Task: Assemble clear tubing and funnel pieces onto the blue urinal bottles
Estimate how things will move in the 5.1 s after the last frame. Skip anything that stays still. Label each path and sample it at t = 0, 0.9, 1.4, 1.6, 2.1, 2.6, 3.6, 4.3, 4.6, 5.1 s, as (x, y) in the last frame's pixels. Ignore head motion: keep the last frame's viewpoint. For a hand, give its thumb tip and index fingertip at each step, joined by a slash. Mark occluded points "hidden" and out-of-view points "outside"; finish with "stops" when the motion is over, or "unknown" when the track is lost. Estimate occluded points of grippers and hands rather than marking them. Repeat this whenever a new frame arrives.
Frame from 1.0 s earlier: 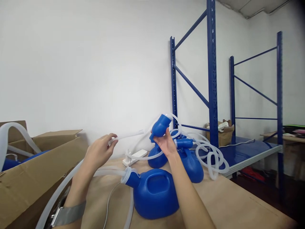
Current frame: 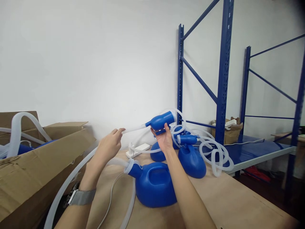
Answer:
blue funnel with handle: (161, 122) (152, 125) (155, 124) (155, 122) (162, 118) (158, 119) (151, 126) (152, 125) (152, 125) (149, 125)
long clear tube: (70, 178) (77, 180) (82, 182) (82, 181) (71, 189) (84, 181) (80, 182) (81, 181) (81, 181) (84, 179)
left hand: (119, 135)/(125, 131) (136, 136)/(134, 142) (142, 137)/(139, 143) (141, 134)/(140, 136) (135, 146)/(135, 150) (143, 136)/(142, 136) (137, 141)/(128, 147) (136, 138)/(128, 147) (136, 137)/(128, 146) (138, 138)/(129, 148)
right hand: (165, 122)/(163, 121) (155, 126)/(153, 123) (157, 127)/(155, 121) (156, 123)/(155, 120) (166, 117)/(163, 117) (161, 119)/(157, 118) (155, 125)/(149, 123) (154, 127)/(151, 125) (155, 127)/(150, 122) (149, 126)/(147, 124)

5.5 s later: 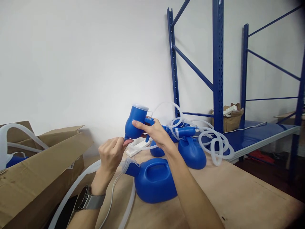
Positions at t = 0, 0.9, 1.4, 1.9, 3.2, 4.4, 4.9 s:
blue funnel with handle: (135, 122) (148, 128) (147, 128) (149, 127) (148, 124) (144, 126) (143, 127)
long clear tube: (73, 187) (80, 189) (71, 193) (72, 190) (77, 185) (81, 186) (78, 192)
left hand: (131, 139)/(120, 149) (136, 135)/(136, 155) (132, 140)/(131, 153) (136, 141)/(129, 151) (132, 140)/(132, 147) (134, 137)/(129, 148) (135, 140)/(133, 149)
right hand: (134, 122)/(135, 123) (155, 130)/(146, 128) (156, 130)/(145, 128) (156, 127)/(148, 126) (150, 126)/(148, 121) (144, 126)/(144, 126) (142, 126)/(143, 127)

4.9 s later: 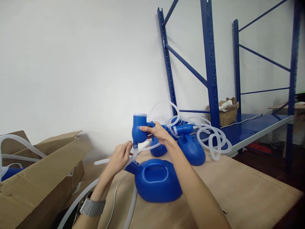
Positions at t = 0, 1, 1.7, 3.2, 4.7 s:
blue urinal bottle: (157, 181) (157, 181) (157, 181) (157, 181) (162, 172)
blue funnel with handle: (140, 128) (141, 129) (142, 127) (142, 127) (126, 137)
long clear tube: (78, 200) (83, 198) (82, 199) (82, 199) (51, 201)
left hand: (133, 143)/(131, 152) (139, 144)/(136, 156) (135, 142)/(133, 152) (137, 143)/(133, 152) (115, 141)/(114, 145)
right hand: (139, 128)/(140, 129) (146, 121)/(140, 126) (146, 122)/(144, 125) (142, 125)/(143, 124) (148, 159)/(156, 156)

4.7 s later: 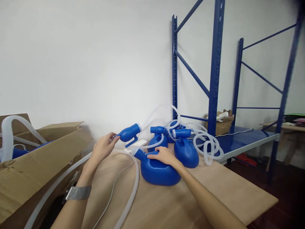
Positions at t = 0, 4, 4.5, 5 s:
blue urinal bottle: (159, 169) (112, 151) stops
blue funnel with handle: (129, 133) (110, 134) stops
long clear tube: (57, 182) (43, 174) stops
blue urinal bottle: (187, 153) (187, 153) (187, 154) (188, 171)
blue funnel with handle: (183, 133) (183, 133) (182, 134) (173, 144)
translucent white funnel cap: (174, 133) (174, 133) (174, 133) (162, 144)
right hand: (147, 156)/(154, 154) (137, 155)/(135, 143) (180, 141)/(183, 128) (181, 157)/(174, 138)

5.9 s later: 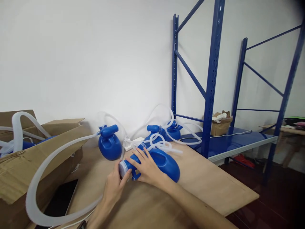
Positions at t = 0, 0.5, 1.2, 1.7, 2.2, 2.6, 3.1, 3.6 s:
blue urinal bottle: (165, 165) (174, 166) stops
blue funnel with handle: (132, 165) (139, 157) (140, 163) (135, 168) (141, 162) (135, 171) (132, 177) (133, 180)
coiled clear tube: (159, 143) (166, 143) (166, 143) (166, 143) (166, 143) (166, 143) (164, 142) (167, 141)
translucent white funnel cap: (122, 169) (122, 169) (132, 166) (127, 171) (125, 170) (125, 172) stops
left hand: (128, 169)/(123, 162) (120, 164)/(120, 167) (132, 174)/(132, 171) (132, 174)/(127, 182) (129, 176)/(125, 180) (133, 160)/(132, 161) (137, 157)/(134, 159) (144, 154)/(138, 164)
right hand: (134, 178)/(126, 158) (139, 165)/(135, 149) (144, 169)/(135, 156) (139, 174)/(130, 163) (146, 167)/(137, 156) (136, 176)/(126, 171) (133, 178)/(123, 178) (134, 186)/(123, 182)

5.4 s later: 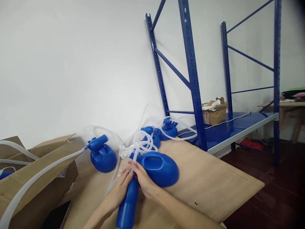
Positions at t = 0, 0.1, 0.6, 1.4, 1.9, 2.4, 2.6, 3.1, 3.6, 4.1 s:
blue urinal bottle: (160, 169) (160, 169) (160, 169) (158, 173) (158, 174) (157, 173) (157, 174) (156, 176) stops
blue funnel with handle: (129, 202) (133, 204) (135, 202) (116, 194) (129, 186) stops
coiled clear tube: (142, 142) (143, 142) (145, 141) (150, 138) (145, 138) (141, 139) (138, 140) (135, 142) (134, 148) (132, 147)
left hand: (132, 171)/(135, 166) (136, 173)/(137, 167) (144, 179)/(141, 178) (127, 174)/(122, 176) (137, 153)/(137, 146) (138, 153)/(139, 150) (137, 155)/(137, 152) (138, 157)/(140, 152) (139, 160)/(141, 155) unknown
right hand: (132, 160)/(128, 164) (135, 157)/(132, 162) (146, 142)/(146, 159) (138, 138)/(142, 139) (137, 155)/(144, 152) (135, 156)/(145, 153) (135, 158)/(145, 152) (134, 160)/(144, 155) (137, 161)/(144, 158) (137, 162)/(144, 157)

